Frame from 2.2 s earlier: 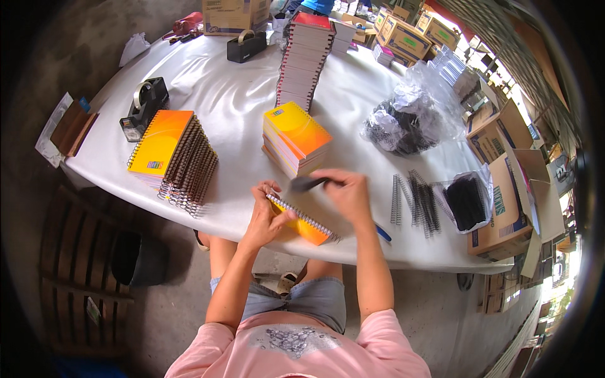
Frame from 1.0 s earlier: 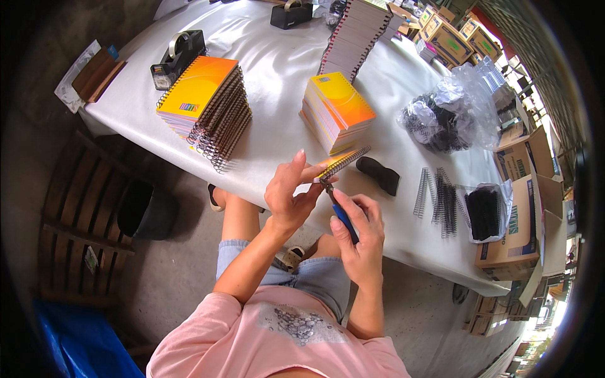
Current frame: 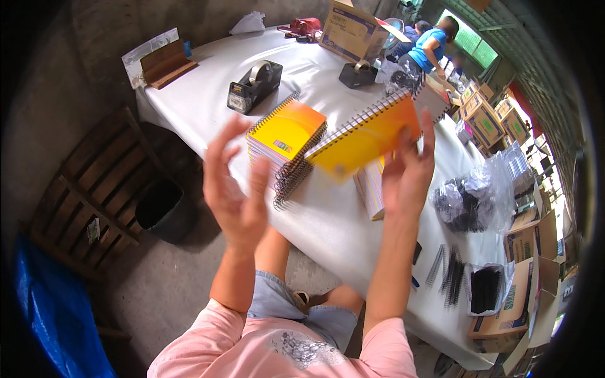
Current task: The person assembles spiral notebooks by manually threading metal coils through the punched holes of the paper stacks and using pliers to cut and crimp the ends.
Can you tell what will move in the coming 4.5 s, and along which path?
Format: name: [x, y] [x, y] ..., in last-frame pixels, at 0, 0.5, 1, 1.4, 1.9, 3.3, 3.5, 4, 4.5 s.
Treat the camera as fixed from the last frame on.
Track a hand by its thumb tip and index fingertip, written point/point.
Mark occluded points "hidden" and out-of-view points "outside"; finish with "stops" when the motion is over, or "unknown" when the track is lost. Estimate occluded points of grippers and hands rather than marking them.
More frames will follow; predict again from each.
black rubber pad: [417, 251] [417, 251] [417, 251] [417, 251] [417, 251] [417, 251] [417, 251] [417, 251] [405, 237]
yellow-orange notebook: [367, 138] [276, 132] [289, 128] stops
yellow-orange notebook: [395, 174] [395, 174] [395, 174] [395, 174] [419, 180] [361, 239] [364, 240] [366, 240] [370, 240]
black spiral coil: hidden hidden hidden hidden hidden [405, 260] [402, 261] [396, 267] [398, 277]
left hand: [261, 158]/[238, 121] [241, 139]/[249, 122] [247, 122]/[261, 116] [241, 126]/[251, 116] [342, 249]/[319, 212] [375, 256]/[366, 238] [378, 257]/[369, 240] [382, 261]/[370, 240] [382, 264]/[372, 239]
right hand: [403, 133]/[419, 112] [272, 121]/[267, 79] [331, 101]/[312, 106] [324, 109]/[312, 107] [415, 184]/[426, 185] [405, 262]/[404, 248] [397, 261]/[397, 252] [391, 262]/[390, 255] [408, 252]/[410, 236]

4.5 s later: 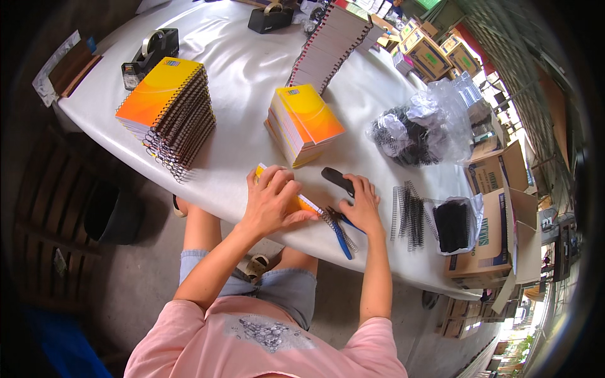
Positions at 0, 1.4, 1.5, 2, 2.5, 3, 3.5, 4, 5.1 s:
blue-handled pliers: [341, 229] [341, 229] [341, 229] [341, 229] [335, 228] [304, 226] [297, 227] [297, 228] [354, 227]
black rubber pad: [340, 180] [340, 205] [315, 190] [297, 178] [359, 184] stops
yellow-orange notebook: [290, 194] [299, 208] [299, 207] [298, 208] [298, 196] [293, 175] [295, 181] [286, 176] [281, 181]
black spiral coil: [337, 230] [328, 225] [321, 218] [304, 208] [307, 190] [302, 174] [302, 181] [296, 178] [289, 160]
left hand: [315, 217]/[295, 191] [306, 214]/[277, 169] [305, 216]/[276, 170] [305, 217]/[274, 171] [285, 189]/[274, 182] [286, 197]/[271, 197] [285, 199]/[268, 199] [281, 198]/[268, 195] [239, 176]/[224, 153]
right hand: [350, 196]/[348, 178] [322, 198]/[316, 188] [319, 197]/[311, 186] [306, 190]/[301, 182] [338, 233]/[355, 212] [295, 233]/[306, 208] [292, 236]/[301, 211] [290, 237]/[300, 210] [348, 231]/[360, 216]

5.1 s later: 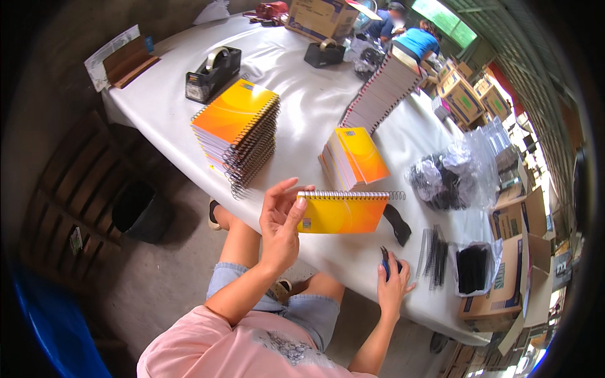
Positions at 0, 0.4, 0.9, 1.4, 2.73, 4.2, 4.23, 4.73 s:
yellow-orange notebook: [341, 213] [300, 156] [240, 111] [236, 108] stops
yellow-orange notebook: [362, 155] [362, 155] [362, 155] [362, 155] [324, 225] [342, 228] stops
black spiral coil: [351, 196] [290, 124] [222, 90] [218, 93] hidden hidden hidden hidden
black spiral coil: hidden hidden hidden hidden [414, 241] [376, 256] [378, 256] [372, 269]
left hand: [303, 203]/[291, 181] [234, 171]/[223, 152] [197, 106]/[209, 98] [137, 134]/[143, 109] [352, 241]/[341, 226] [362, 252]/[351, 229] stops
right hand: [381, 266]/[393, 253] [337, 137]/[355, 111] [273, 77]/[265, 83] [330, 113]/[346, 100] [406, 238]/[408, 227] [372, 251]/[372, 241] [372, 251]/[372, 241] [400, 239]/[405, 227]

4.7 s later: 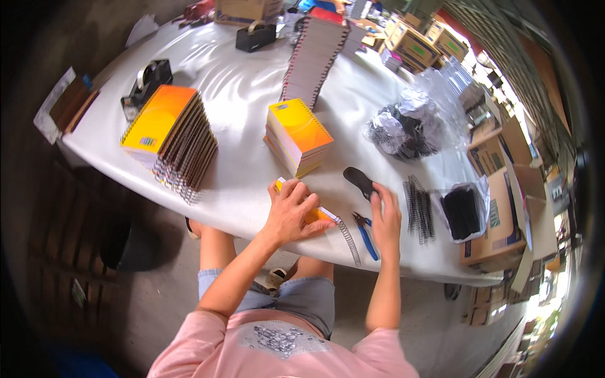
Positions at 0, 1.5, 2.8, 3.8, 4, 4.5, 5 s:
blue-handled pliers: [365, 232] [365, 232] [365, 232] [367, 225] [311, 233] [291, 238] [359, 223]
black rubber pad: [361, 182] [355, 205] [319, 188] [380, 193] stops
yellow-orange notebook: [306, 205] [317, 214] [318, 213] [299, 207] [282, 197] [289, 188] [254, 186]
black spiral coil: [349, 239] [348, 231] [328, 214] [311, 195] [295, 189] [298, 186] [259, 162]
left hand: [333, 227]/[314, 206] [331, 227]/[312, 207] [328, 224]/[297, 179] [285, 199]/[237, 169] [283, 203]/[232, 172] [275, 208]/[239, 192] [212, 198]/[198, 181]
right hand: [371, 200]/[374, 187] [351, 213]/[345, 204] [329, 194]/[320, 185] [360, 234]/[366, 218] [312, 238]/[318, 216] [294, 248]/[292, 224] [349, 223]/[362, 204]

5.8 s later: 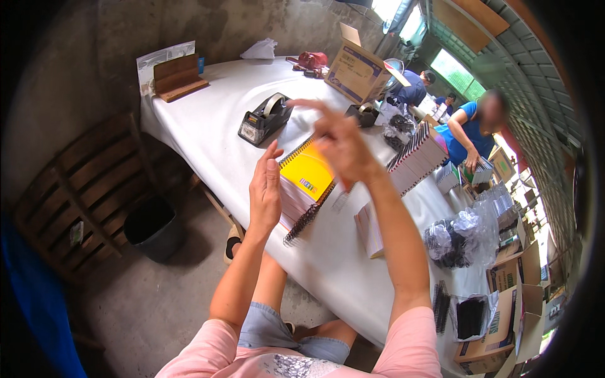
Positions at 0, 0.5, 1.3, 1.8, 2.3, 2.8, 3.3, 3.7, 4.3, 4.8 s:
black rubber pad: [421, 287] [421, 287] [421, 287] [421, 287] [421, 287] [421, 287] [421, 287] [421, 287] [421, 282] [413, 306]
yellow-orange notebook: [329, 159] [314, 169] stops
yellow-orange notebook: [393, 218] [393, 218] [396, 221] [369, 281] stops
black spiral coil: hidden hidden hidden hidden hidden [418, 307] [396, 301] [395, 307] [389, 321] [396, 316]
left hand: [273, 160]/[275, 143] [282, 160]/[292, 151] [360, 296]/[351, 276] [376, 296]/[376, 271] [375, 298]/[371, 282] [380, 300]/[375, 287] [379, 300]/[373, 283] [383, 304]/[377, 285] [376, 306]/[370, 283] [373, 302]/[367, 286]
right hand: [324, 141]/[304, 105] [347, 156]/[333, 150] [403, 225]/[411, 228] [384, 299]/[399, 281] [434, 301]/[438, 293] [419, 304]/[422, 287] [396, 300]/[394, 295] [396, 300]/[390, 294] [422, 294]/[422, 283] [389, 305]/[390, 296]

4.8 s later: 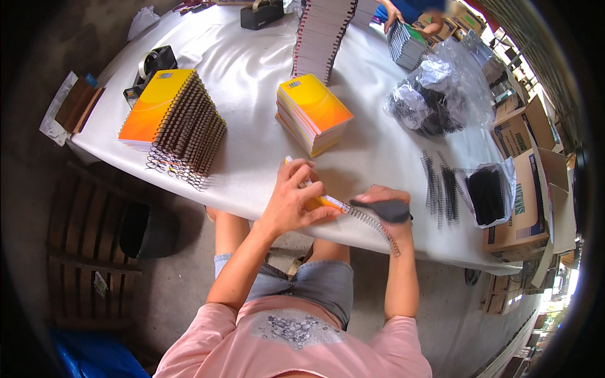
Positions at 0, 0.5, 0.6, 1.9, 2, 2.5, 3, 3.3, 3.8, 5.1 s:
blue-handled pliers: [396, 212] [396, 212] [396, 212] [396, 212] [396, 212] [400, 211] [316, 210] [313, 212] [317, 223] [363, 246]
black rubber pad: [386, 210] [344, 205] [363, 182] [393, 161] [391, 173] [381, 182] stops
yellow-orange notebook: [315, 192] [314, 193] [321, 191] [329, 196] [328, 192] [325, 184] [317, 174] [311, 173] [305, 172] [178, 93]
black spiral coil: [374, 224] [351, 227] [349, 214] [345, 195] [340, 182] [336, 176] [324, 169] [317, 168] [316, 172] [156, 83]
left hand: [336, 213]/[318, 196] [331, 208]/[315, 182] [330, 204]/[316, 176] [317, 171]/[315, 156] [315, 170]/[313, 149] [314, 174]/[284, 135] [314, 181]/[280, 147] [312, 184]/[287, 161] [319, 185]/[282, 176] [121, 128]/[121, 111]
right hand: [363, 210]/[356, 199] [353, 195]/[345, 183] [356, 188]/[352, 175] [404, 174]/[408, 157] [407, 187]/[420, 165] [396, 217]/[406, 197] [329, 222]/[330, 195] [329, 223]/[329, 195] [334, 228]/[328, 209] [180, 62]/[188, 44]

